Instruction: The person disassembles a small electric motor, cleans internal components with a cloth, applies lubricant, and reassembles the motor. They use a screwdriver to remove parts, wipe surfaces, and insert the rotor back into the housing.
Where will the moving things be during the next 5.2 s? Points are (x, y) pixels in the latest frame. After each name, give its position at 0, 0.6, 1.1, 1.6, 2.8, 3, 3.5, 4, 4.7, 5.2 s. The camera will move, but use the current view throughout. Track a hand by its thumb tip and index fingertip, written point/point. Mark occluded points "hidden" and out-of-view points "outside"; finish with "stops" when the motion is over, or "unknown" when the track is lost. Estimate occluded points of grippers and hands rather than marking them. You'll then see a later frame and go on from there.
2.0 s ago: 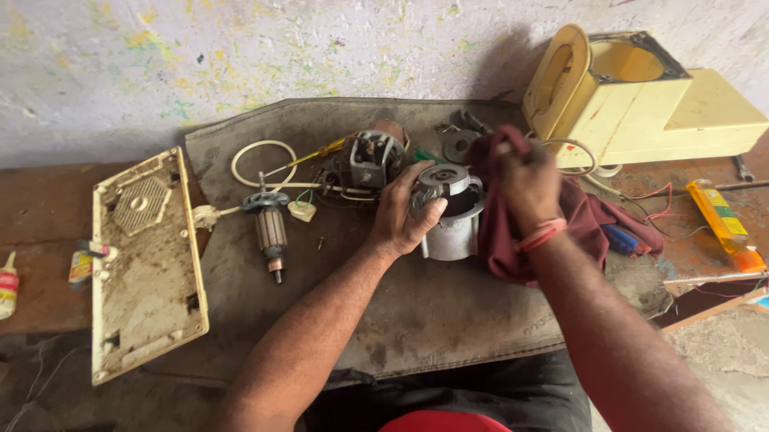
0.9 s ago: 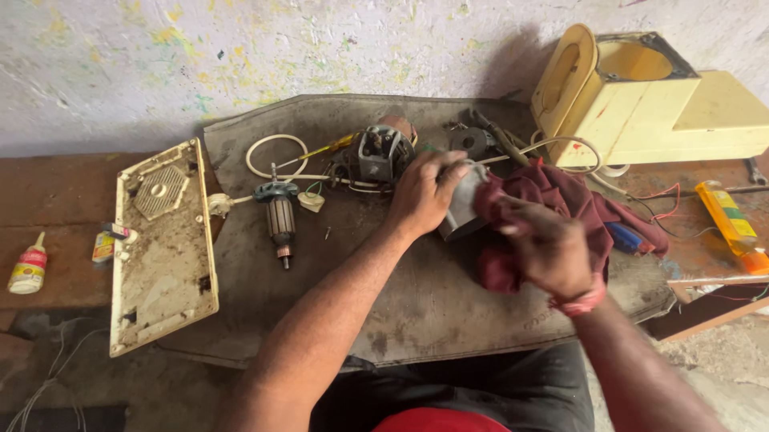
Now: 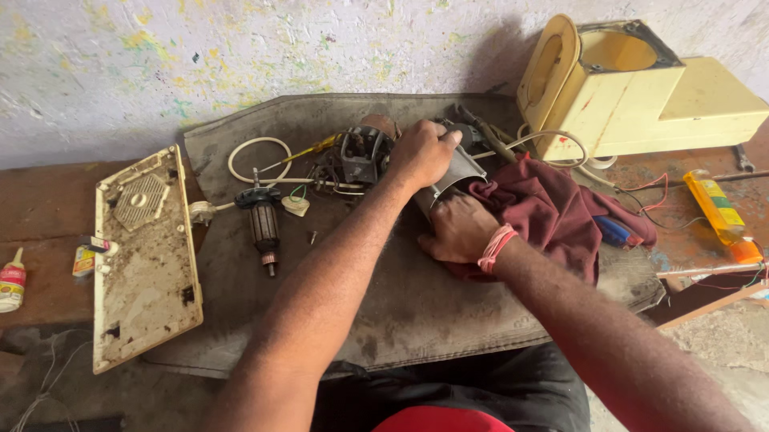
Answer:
silver metal motor housing: (452, 175) (456, 179) (452, 201) (441, 198) (415, 209) stops
maroon cloth: (550, 214) (556, 221) (578, 174) (581, 180) stops
yellow oil bottle with orange cap: (719, 212) (719, 212) (723, 193) (725, 179) (496, 135) (503, 145) (511, 163) (506, 162) (507, 146) (493, 138)
left hand: (465, 132)/(451, 138) (463, 129)/(450, 130) (465, 156)/(437, 135) (471, 216)/(459, 164) (465, 183)/(457, 151) (454, 181)/(449, 151) (442, 170)/(443, 150) (431, 136)/(447, 125) (389, 178)/(393, 161) (390, 176)/(393, 158)
right hand: (425, 241)/(446, 223) (471, 228)/(461, 209) (621, 118)/(660, 93) (697, 195)/(750, 169) (523, 114)/(514, 108) (521, 134)/(520, 127) (518, 157)/(508, 144) (517, 150)/(503, 142) (510, 140)/(510, 128) (488, 135)/(501, 119)

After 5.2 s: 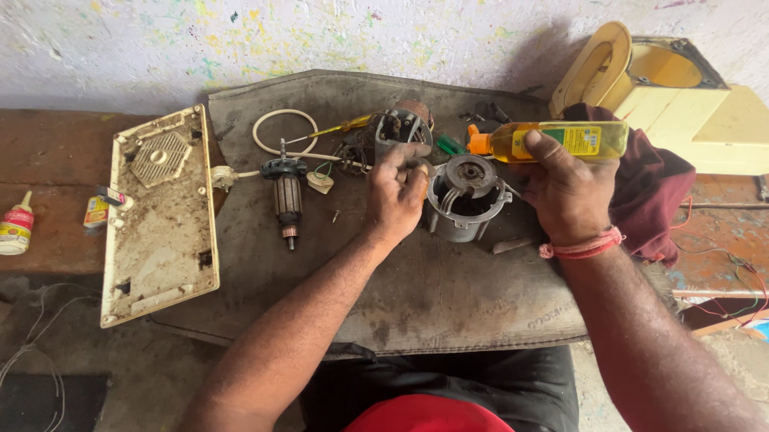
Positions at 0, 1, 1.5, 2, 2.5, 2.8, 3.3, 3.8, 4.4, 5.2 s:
silver metal motor housing: (464, 199) (464, 199) (464, 199) (464, 199) (464, 199) (464, 199) (464, 199) (464, 199) (464, 199) (467, 179)
maroon cloth: (644, 190) (644, 190) (644, 190) (644, 190) (644, 190) (644, 190) (655, 183) (612, 198) (612, 208) (542, 221)
yellow oil bottle with orange cap: (553, 142) (562, 149) (569, 152) (562, 164) outside (719, 212) (714, 208) stops
left hand: (421, 169)/(426, 151) (465, 147)/(456, 123) (513, 136)/(493, 123) (524, 130)/(500, 126) (463, 132)/(454, 112) (492, 150)/(488, 110) (511, 81)/(526, 98) (582, 130)/(607, 138) (561, 131)/(589, 132) (489, 207)/(454, 121)
right hand: (536, 138)/(548, 124) (575, 138)/(559, 132) (588, 148)/(569, 134) (581, 162)/(563, 144) outside/(749, 125) (682, 198)/(693, 194) (690, 147)/(677, 151) (544, 180)/(536, 147) (586, 190)/(583, 145) (489, 157)/(487, 149)

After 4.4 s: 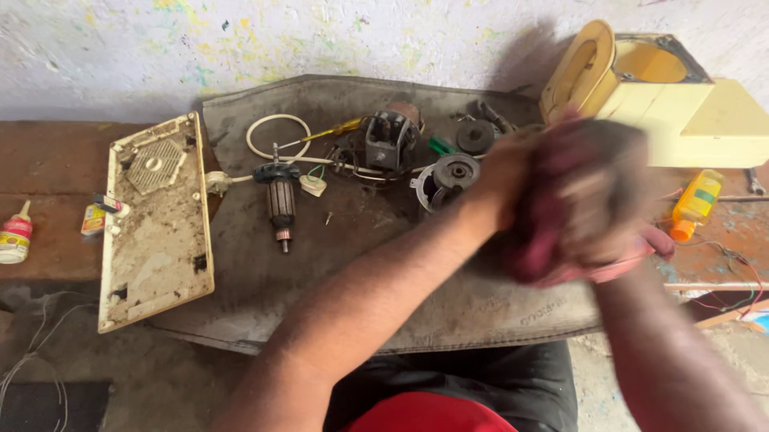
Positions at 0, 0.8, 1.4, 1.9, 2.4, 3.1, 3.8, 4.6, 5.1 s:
silver metal motor housing: (448, 184) (440, 173) (417, 157) (422, 166) (424, 174) (434, 179) (433, 183) (435, 179) (445, 183)
maroon cloth: (571, 198) (508, 209) (474, 183) (470, 192) (463, 195) (486, 209) (479, 209) (463, 216) (476, 211)
left hand: (542, 130)/(569, 131) (475, 204)/(439, 123) (474, 208)/(430, 125) stops
right hand: (553, 183)/(552, 142) (472, 156)/(470, 149) (472, 165)/(476, 166) (467, 183)/(463, 178) (461, 188)/(453, 184) (490, 168)/(475, 172) (454, 178)/(446, 177) (459, 143)/(453, 137) (479, 160)/(462, 155)

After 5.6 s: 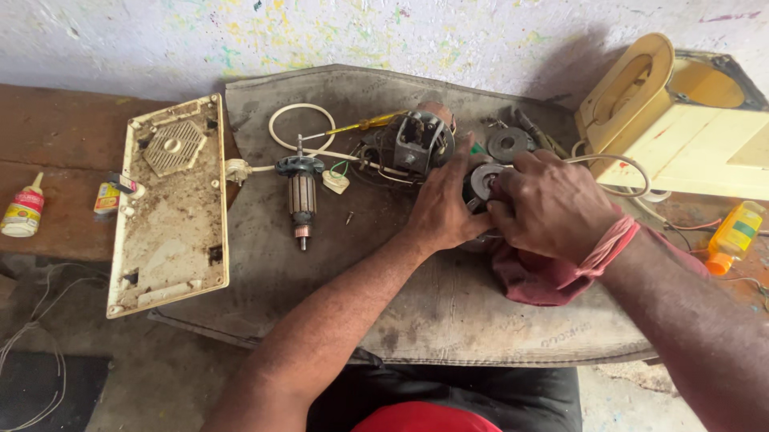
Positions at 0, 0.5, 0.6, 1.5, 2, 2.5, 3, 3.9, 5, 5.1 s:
silver metal motor housing: (485, 202) (491, 206) (491, 207) (502, 226) stops
maroon cloth: (547, 264) (549, 259) (573, 223) (617, 238) stops
motor rotor with fan disc: (302, 193) (302, 193) (302, 193) (352, 176) (521, 234) (526, 273) (550, 252) (524, 254) (544, 280) (540, 279)
left hand: (503, 215)/(469, 132) (511, 224)/(472, 131) (497, 223)/(460, 143) (373, 188)/(280, 119) (509, 186)/(490, 130) (517, 228)/(531, 222) (535, 207)/(536, 203) (509, 148)/(502, 146) (498, 235)/(485, 238) (498, 242)/(484, 242)
right hand: (500, 203)/(505, 194) (539, 193)/(533, 189) (600, 158)/(604, 149) (568, 244)/(589, 209) (489, 264)/(513, 231) (554, 312)/(502, 284) (519, 263)/(572, 222) (510, 266)/(553, 226) (528, 313)/(535, 263) (525, 320)/(522, 273)

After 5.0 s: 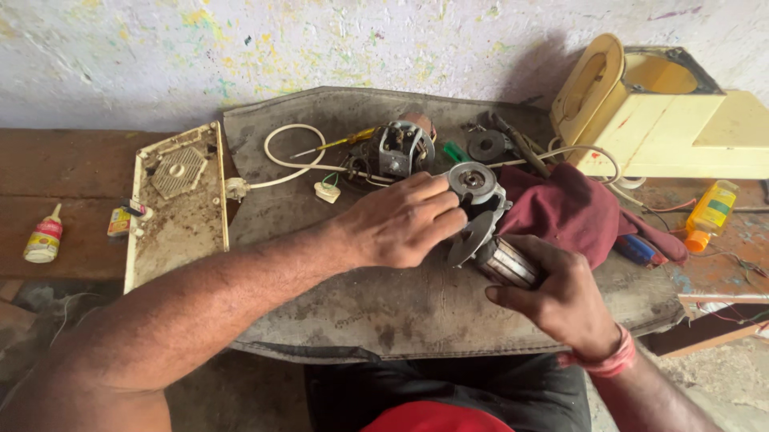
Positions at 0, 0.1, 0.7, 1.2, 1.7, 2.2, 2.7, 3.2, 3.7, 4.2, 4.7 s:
silver metal motor housing: (476, 196) (476, 196) (476, 196) (476, 196) (476, 196) (476, 196) (476, 196) (476, 196) (476, 196) (476, 196) (457, 175)
motor rotor with fan disc: (502, 257) (499, 257) (551, 214) (546, 211) (543, 209) (540, 209) (544, 209) (548, 227) stops
left hand: (452, 216)/(443, 221) (452, 222)/(441, 224) (404, 213)/(396, 213) (405, 216)/(395, 215) (408, 216)/(395, 219) (408, 218)/(395, 221) (407, 220)/(394, 224) (529, 195)/(513, 187) (560, 192)/(553, 187) (485, 177)/(470, 118) (464, 223)/(459, 161)
right hand: (492, 289)/(496, 245) (490, 296)/(488, 255) (527, 224)/(562, 197) (522, 225)/(552, 201) (519, 226)/(550, 201) (519, 223)/(549, 203) (519, 225)/(551, 204) (520, 231)/(561, 208) (539, 246)/(537, 227) (530, 240)/(546, 210) (530, 241)/(547, 213)

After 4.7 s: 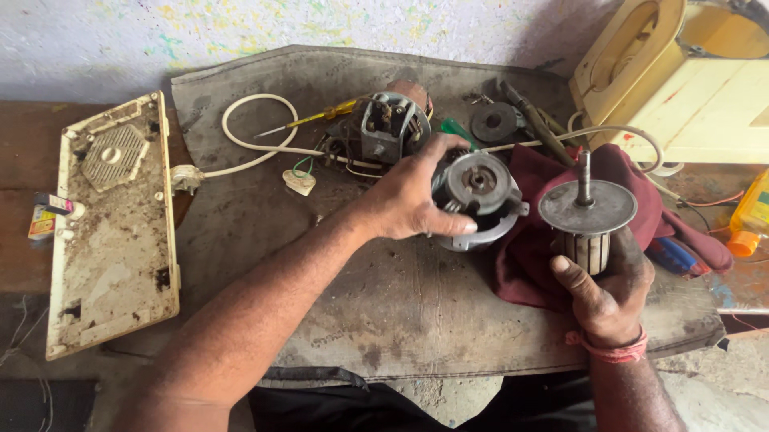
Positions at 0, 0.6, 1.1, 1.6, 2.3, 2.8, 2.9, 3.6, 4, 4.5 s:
silver metal motor housing: (476, 199) (455, 212) (452, 214) (455, 220) (455, 223) stops
motor rotor with fan disc: (586, 238) (585, 244) (577, 250) (575, 245) (550, 233) (540, 236) stops
left hand: (471, 232)/(464, 145) (468, 249)/(469, 167) (466, 245)/(467, 169) (463, 253)/(471, 175) (465, 253)/(469, 180) (464, 257)/(473, 182) (466, 260)/(475, 184) (464, 258)/(477, 184) (470, 260)/(476, 186) (461, 260)/(477, 188)
right hand: (555, 256)/(576, 217) (571, 281)/(574, 234) (592, 285)/(592, 225) (594, 275)/(590, 217) (576, 268)/(575, 217) (564, 274)/(574, 242) (561, 259)/(566, 232) (557, 269)/(565, 212) (578, 234)/(585, 239) (562, 257)/(566, 217)

